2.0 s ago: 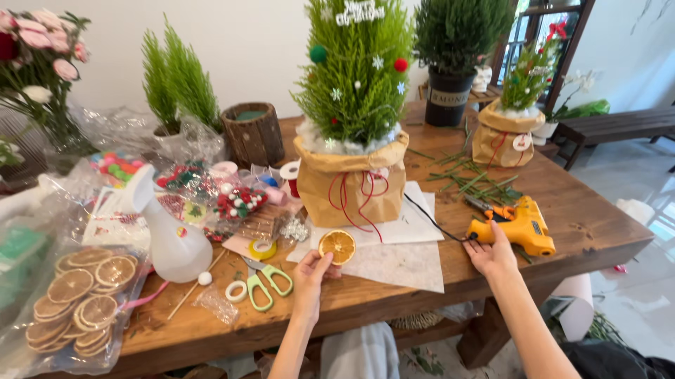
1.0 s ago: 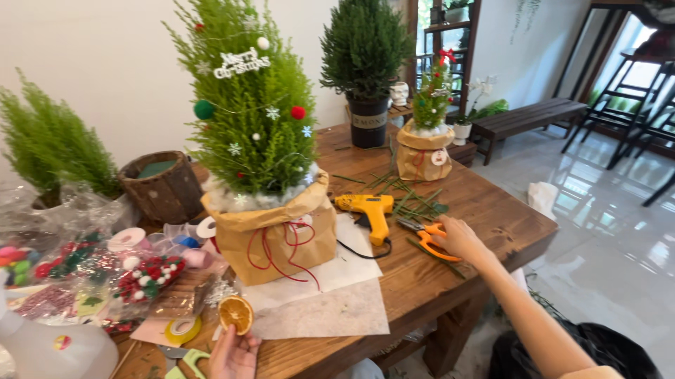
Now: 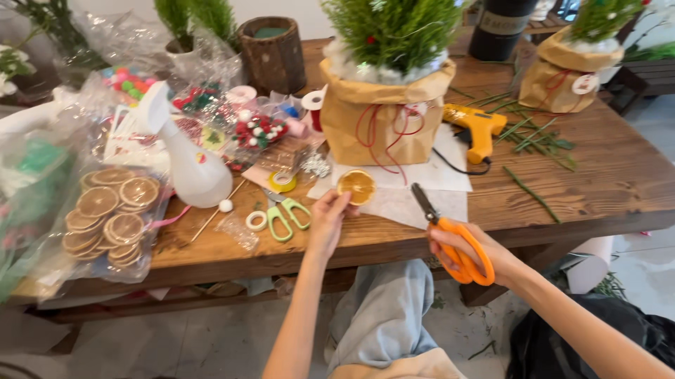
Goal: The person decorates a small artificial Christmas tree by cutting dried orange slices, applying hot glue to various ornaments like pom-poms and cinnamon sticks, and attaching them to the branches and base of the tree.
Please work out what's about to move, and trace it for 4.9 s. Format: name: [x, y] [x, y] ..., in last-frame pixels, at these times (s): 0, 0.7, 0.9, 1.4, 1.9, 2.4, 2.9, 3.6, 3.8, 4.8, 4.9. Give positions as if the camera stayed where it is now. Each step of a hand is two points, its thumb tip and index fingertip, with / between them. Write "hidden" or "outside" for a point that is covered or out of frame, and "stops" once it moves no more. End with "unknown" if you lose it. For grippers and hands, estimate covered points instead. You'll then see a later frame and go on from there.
orange-handled scissors: [449, 240] [368, 236] [369, 235] [373, 233] [372, 229] [371, 228] [372, 224] [373, 221] [381, 219] [392, 214] [398, 213]
dried orange slice: [355, 187] [364, 195] [364, 195] [359, 196] [363, 199] [359, 198] [356, 192] [355, 194] [361, 197] [347, 190] [329, 170]
left hand: [348, 193]/[351, 194] [353, 200]/[351, 208] [355, 200]/[354, 208] [352, 199]/[353, 208] [356, 203]/[356, 211] [354, 201]/[353, 210] [345, 195]/[351, 204] [345, 193]/[350, 206] [349, 191]/[351, 202] [348, 193]/[352, 198] [326, 173]/[324, 179]
right hand: [433, 230]/[432, 248] [386, 234]/[396, 250] [386, 232]/[397, 248] [386, 224]/[397, 252] [384, 224]/[395, 245] [376, 217]/[391, 244] [373, 218]/[386, 238] [371, 195]/[380, 240] [377, 192]/[382, 235] [364, 197]/[380, 220] [368, 212]/[392, 219]

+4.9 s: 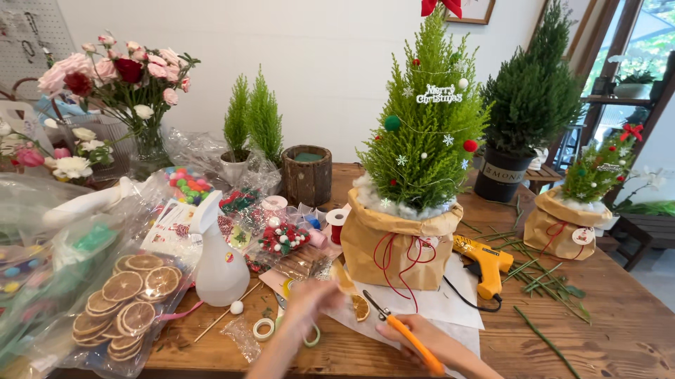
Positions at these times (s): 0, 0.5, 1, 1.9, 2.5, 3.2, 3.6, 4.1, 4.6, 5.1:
orange-handled scissors: [403, 332] [425, 328] [425, 326] [426, 335] [426, 335] [419, 333] [422, 334] [410, 341] [407, 347] [407, 350]
dried orange slice: [343, 280] [349, 126] [367, 138] [369, 134] [367, 117] [362, 123] [336, 209] [374, 280] [378, 297] [374, 307]
left hand: [339, 282]/[337, 288] [344, 131]/[346, 124] [365, 131]/[366, 127] [369, 128]/[369, 126] [363, 113]/[362, 111] [356, 123]/[355, 121] [331, 202]/[337, 194] [370, 278]/[360, 270] [375, 294]/[362, 288] [373, 304]/[360, 295]
right hand: [375, 327]/[397, 338] [409, 342]/[420, 324] [409, 341]/[419, 319] [434, 325]/[436, 312] [451, 315]/[451, 308] [409, 346]/[415, 309] [422, 345]/[418, 318] [397, 313]/[393, 344] [389, 322]/[394, 352] [388, 322]/[392, 354]

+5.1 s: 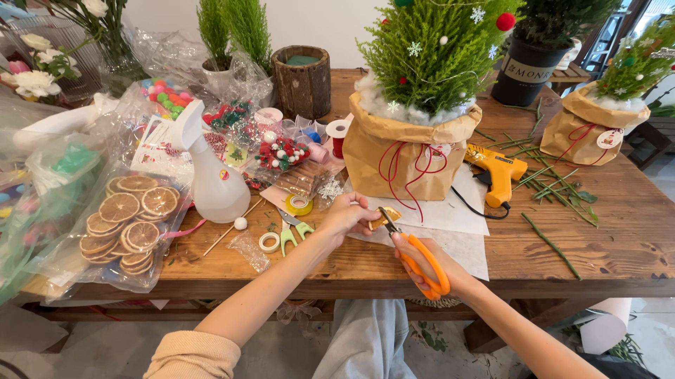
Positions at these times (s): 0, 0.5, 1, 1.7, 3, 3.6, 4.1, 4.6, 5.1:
yellow hot glue gun: [499, 168] [499, 168] [499, 168] [501, 169] [599, 160] [516, 173] [512, 175] [520, 175] [519, 179]
orange-handled scissors: [416, 256] [437, 249] [461, 236] [469, 245] stops
dried orange slice: [382, 218] [380, 132] [377, 24] [382, 29] [368, 27] [426, 116] [421, 118] [420, 121] [422, 110]
left hand: [381, 215]/[368, 207] [355, 156]/[353, 147] [379, 18]/[374, 20] [380, 28]/[373, 24] [362, 26]/[363, 22] [420, 114]/[421, 105] [415, 116]/[415, 108] [416, 117]/[417, 112] [411, 111]/[415, 105]
right hand: [396, 231]/[399, 259] [407, 237]/[428, 251] [464, 247]/[464, 224] [486, 184]/[509, 186] [552, 182]/[559, 172] [490, 193]/[491, 184] [495, 193]/[493, 190] [498, 194]/[490, 191] [495, 193]/[486, 192]

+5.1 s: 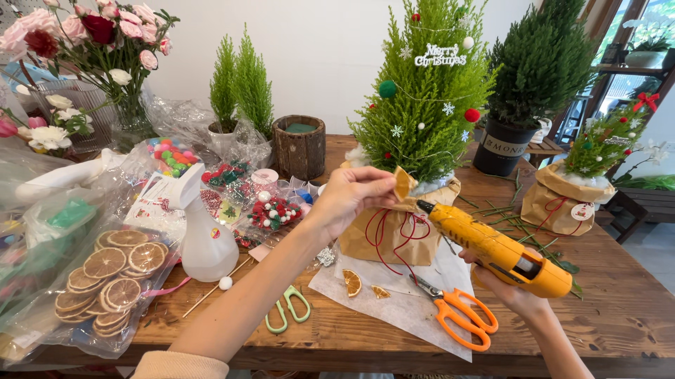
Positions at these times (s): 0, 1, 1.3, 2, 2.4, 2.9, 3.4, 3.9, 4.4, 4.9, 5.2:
yellow hot glue gun: [496, 251] [562, 283] [561, 286] [559, 288] [557, 288] [558, 289] [536, 278] [525, 276] [509, 281] stops
dried orange slice: [403, 184] [373, 115] stops
left hand: [393, 185]/[397, 180] [374, 115]/[373, 115] [377, 110]/[377, 110] [379, 112]/[378, 114] [374, 115]/[375, 115] [373, 110]/[377, 107] [372, 109]/[373, 110] [365, 110]/[367, 111] [369, 116]/[362, 120] [371, 117]/[367, 120] [367, 114]/[366, 115]
right hand: [475, 263]/[467, 262] [532, 291]/[538, 281] [533, 296]/[538, 286] [532, 296]/[536, 283] [531, 296]/[535, 283] [531, 296]/[535, 284] [521, 274]/[507, 272] [515, 277]/[507, 278] [524, 260]/[517, 266] [472, 139]/[466, 135] [442, 96]/[435, 93]

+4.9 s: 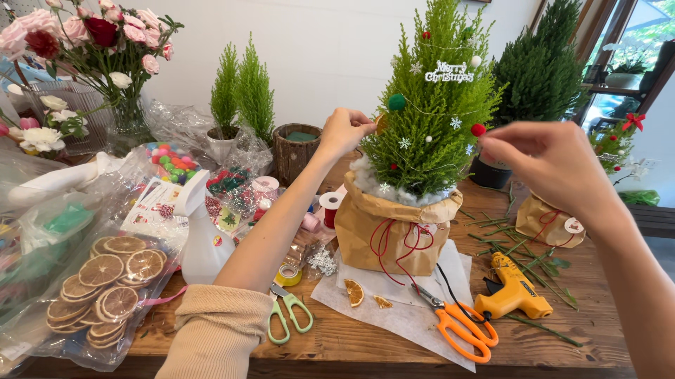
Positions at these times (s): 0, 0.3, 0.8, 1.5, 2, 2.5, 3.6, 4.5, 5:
left hand: [378, 125]/[374, 128] [375, 122]/[373, 122] [399, 121]/[389, 122] [382, 116]/[385, 120] [389, 123]/[391, 126] [391, 126]/[394, 132] [388, 120]/[390, 123] [293, 211]/[290, 212] [276, 236]/[279, 228]
right hand: [485, 147]/[478, 143] [455, 106]/[448, 103] [407, 109]/[397, 94] [397, 106]/[393, 93] [399, 109]/[394, 94] [398, 108]/[396, 96] [382, 116]/[391, 102] [487, 305]/[485, 298] [471, 337]/[469, 328]

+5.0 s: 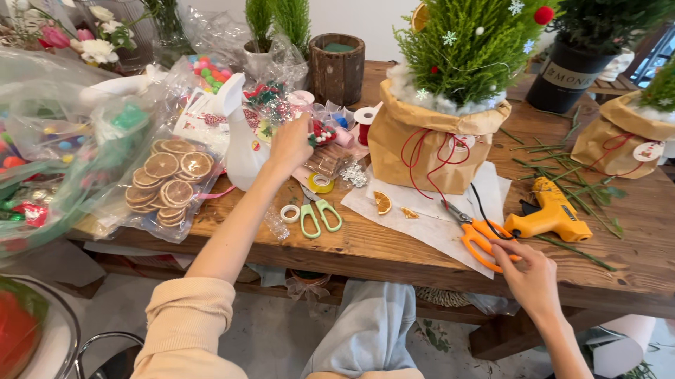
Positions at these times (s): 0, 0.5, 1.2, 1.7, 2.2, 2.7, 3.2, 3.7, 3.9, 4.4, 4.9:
yellow hot glue gun: [554, 212] [554, 212] [554, 212] [554, 212] [557, 212] [561, 207] [553, 201] [596, 193] [651, 188] [624, 174] [620, 168]
small dried orange wedge: [409, 214] [409, 214] [413, 217] [490, 78] outside outside outside outside outside [671, 66] [658, 72]
left hand: [307, 145]/[311, 137] [359, 183]/[364, 188] [403, 212]/[406, 213] [469, 73]/[473, 81] outside outside outside outside outside [663, 61]/[665, 39] [649, 68]/[654, 46]
right hand: [492, 248]/[491, 241] [488, 242]/[481, 238] [491, 234]/[487, 226] [523, 229]/[519, 230] [528, 213]/[547, 243] [539, 200]/[530, 237] [526, 202]/[539, 227] [554, 208]/[563, 212] [589, 196]/[588, 204] [576, 185]/[588, 171] [571, 184]/[580, 175]

